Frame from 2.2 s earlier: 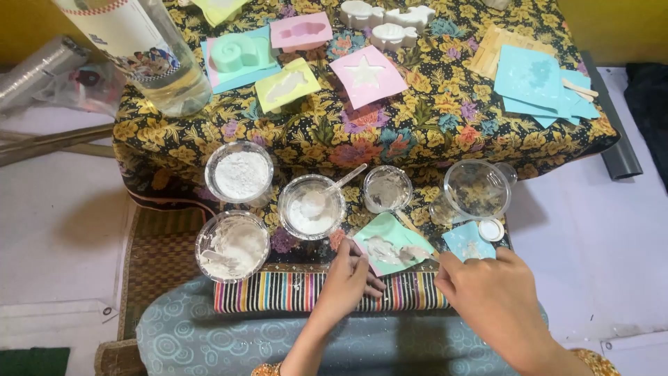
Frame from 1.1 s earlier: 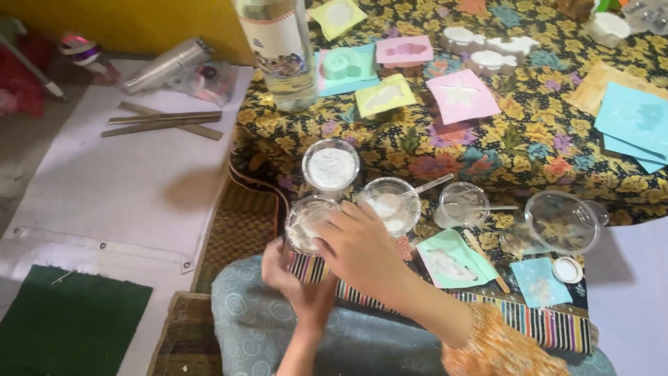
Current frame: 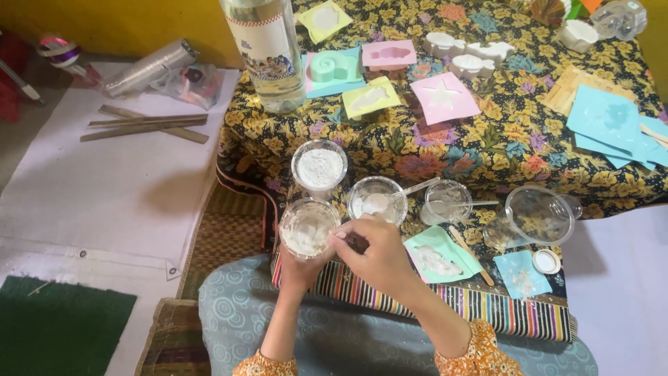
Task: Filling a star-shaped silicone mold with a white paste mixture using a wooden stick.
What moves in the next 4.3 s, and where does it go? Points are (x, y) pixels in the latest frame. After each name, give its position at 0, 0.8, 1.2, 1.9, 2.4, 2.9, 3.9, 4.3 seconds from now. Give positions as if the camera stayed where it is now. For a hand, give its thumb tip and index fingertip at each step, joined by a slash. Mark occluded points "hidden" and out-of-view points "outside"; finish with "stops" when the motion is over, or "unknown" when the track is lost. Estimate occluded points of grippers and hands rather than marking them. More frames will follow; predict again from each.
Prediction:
paste-coated wooden stick: (334, 235) (336, 234) (340, 232) (472, 272) (476, 266) (471, 262) (477, 269) (466, 277)
left hand: (338, 244)/(313, 216) (336, 245)/(316, 218) (331, 241)/(320, 216) (406, 281)/(397, 252) (410, 262)/(411, 262) (407, 260)/(411, 261) (452, 279)/(410, 236) (450, 276)/(412, 237)
right hand: (332, 238)/(332, 238) (336, 232)/(346, 247) (349, 226)/(345, 231) (490, 271)/(488, 271) (492, 263)/(491, 262) (490, 259)/(491, 257) (494, 269)/(495, 270) (497, 293)/(485, 293)

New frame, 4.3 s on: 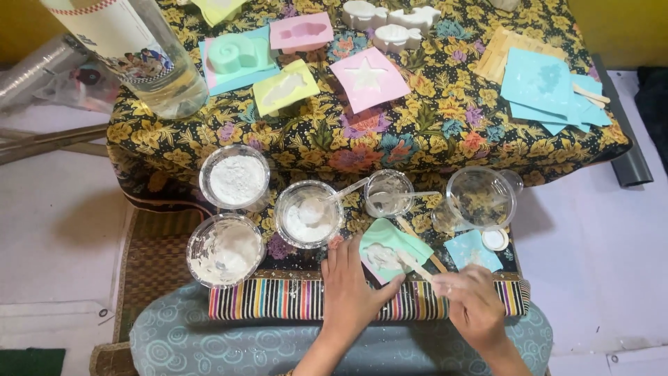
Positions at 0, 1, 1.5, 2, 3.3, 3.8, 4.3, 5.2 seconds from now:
paste-coated wooden stick: (420, 269) (434, 277) (434, 267) (446, 268) (425, 267) (431, 267) (436, 266) (442, 270)
left hand: (403, 274)/(360, 236) (405, 275)/(358, 236) (405, 274)/(358, 236) (408, 279)/(357, 235) stops
right hand: (450, 285)/(438, 287) (475, 298)/(465, 296) (463, 273)/(462, 271) (480, 280)/(478, 281) (444, 273)/(447, 285) (456, 267)/(455, 269) (467, 273)/(467, 276) (464, 279)/(466, 292)

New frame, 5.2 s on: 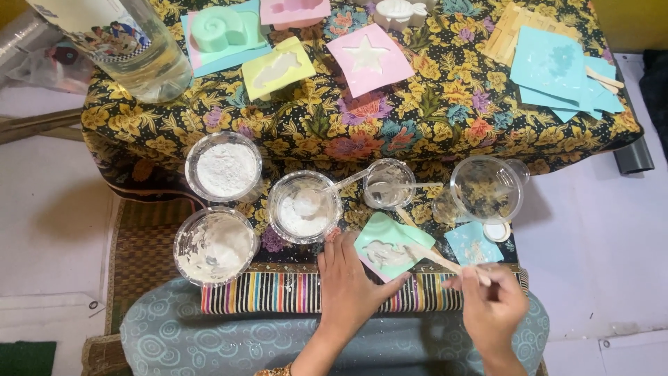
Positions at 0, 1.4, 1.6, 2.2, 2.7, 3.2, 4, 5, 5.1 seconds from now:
paste-coated wooden stick: (444, 262) (422, 264) (424, 261) (426, 263) (425, 261) (430, 263) (430, 258) (438, 242) (437, 245)
left hand: (408, 275)/(355, 234) (403, 278)/(362, 234) (390, 269)/(361, 234) (393, 269)/(361, 237) (390, 266)/(361, 236) (391, 267)/(361, 237) (386, 269)/(361, 236) stops
right hand: (466, 272)/(467, 285) (448, 267)/(448, 269) (451, 265)/(448, 264) (447, 265)/(454, 274) (447, 268)/(447, 273) (452, 267)/(455, 272) (448, 259)/(450, 262) (462, 241)/(471, 249) (460, 245)/(464, 248)

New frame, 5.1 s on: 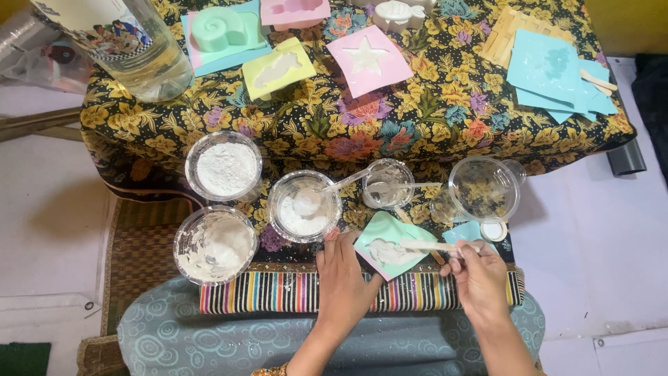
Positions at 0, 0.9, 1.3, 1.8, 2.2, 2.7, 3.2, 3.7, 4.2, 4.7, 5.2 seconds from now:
green silicone mold: (394, 245) (394, 245) (395, 245) (399, 246) (398, 249) (397, 253) (394, 255) (391, 255) (392, 254) (394, 257) (396, 259)
paste-coated wooden stick: (435, 245) (436, 279) (408, 288) (411, 284) (423, 262) (410, 249) (410, 255) (399, 277) (398, 282) (400, 286) (397, 293)
left hand: (383, 269)/(358, 235) (386, 268)/(359, 236) (380, 269)/(359, 236) (364, 270)/(360, 223) (362, 272)/(360, 220) (359, 272)/(358, 219) (357, 271)/(359, 219) (356, 269)/(360, 221) (359, 268)/(361, 222) (382, 262)/(356, 223) (384, 262)/(357, 224)
right hand: (458, 245)/(462, 248) (446, 308)/(450, 313) (411, 315)/(419, 316) (424, 299)/(426, 303) (443, 268)/(441, 277) (435, 253)/(439, 262) (435, 252)/(438, 261) (424, 291)/(422, 295) (409, 299)/(418, 310) (404, 308)/(404, 306) (411, 325)/(402, 325)

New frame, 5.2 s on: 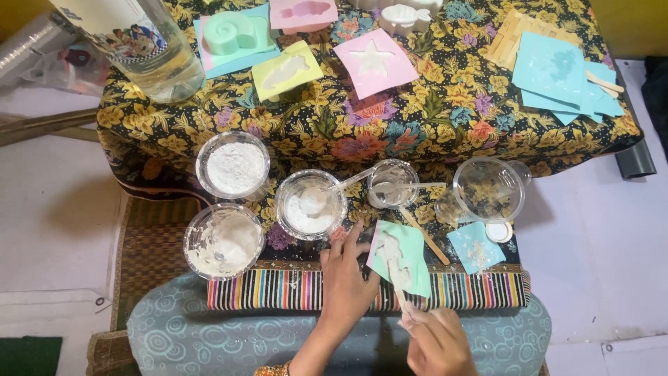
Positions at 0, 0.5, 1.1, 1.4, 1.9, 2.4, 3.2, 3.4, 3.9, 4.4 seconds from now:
paste-coated wooden stick: (400, 291) (409, 287) (419, 290) (432, 299) (438, 281) (433, 300) (450, 282) (437, 282) (404, 299) (405, 298)
left hand: (387, 260)/(360, 222) (391, 265)/(361, 223) (393, 264)/(359, 222) (392, 264)/(359, 223) (377, 232)/(380, 238) (375, 232)/(376, 239) (367, 268)/(368, 272) (368, 260)/(364, 250) (366, 262)/(357, 242) (364, 262)/(364, 251)
right hand: (414, 323)/(405, 323) (423, 311)/(418, 307) (438, 318)/(436, 311) (462, 329)/(458, 323) (459, 304)/(459, 305) (462, 305)/(461, 309) (473, 308)/(472, 313) (452, 312)/(453, 316) (416, 324)/(422, 331) (437, 336)/(425, 329)

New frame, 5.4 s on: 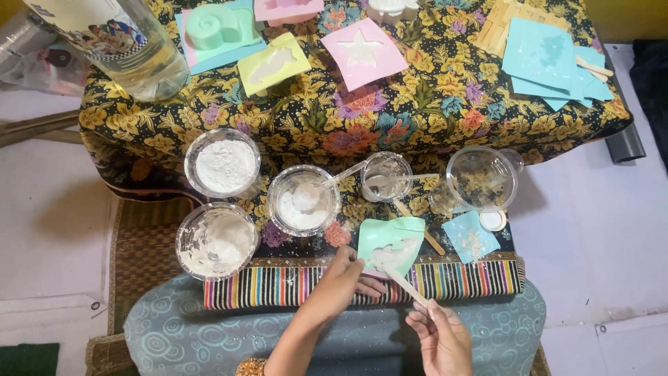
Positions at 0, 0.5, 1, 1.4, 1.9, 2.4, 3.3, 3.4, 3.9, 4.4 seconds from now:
green silicone mold: (390, 245) (388, 243) (388, 243) (386, 243) (387, 244) (388, 245) (386, 243) (386, 244) (382, 246) (375, 237)
paste-coated wooden stick: (408, 288) (420, 297) (409, 295) (403, 281) (410, 288) (417, 284) (435, 255) (432, 259) (437, 272) (377, 263)
left hand: (362, 261)/(364, 254) (363, 259)/(361, 245) (363, 258)/(346, 235) (360, 257)/(345, 233) (360, 256)/(347, 234) (361, 257)/(355, 239) (361, 255)/(345, 234) (361, 254)/(350, 231) (350, 256)/(358, 254) (351, 254)/(337, 224)
right hand: (432, 306)/(426, 304) (432, 328)/(433, 331) (432, 335)/(421, 320) (424, 309)/(418, 302) (438, 328)/(430, 318) (429, 314)/(431, 315) (452, 282)/(455, 283) (444, 286)/(447, 297) (467, 297)/(469, 297) (393, 285)/(400, 289)

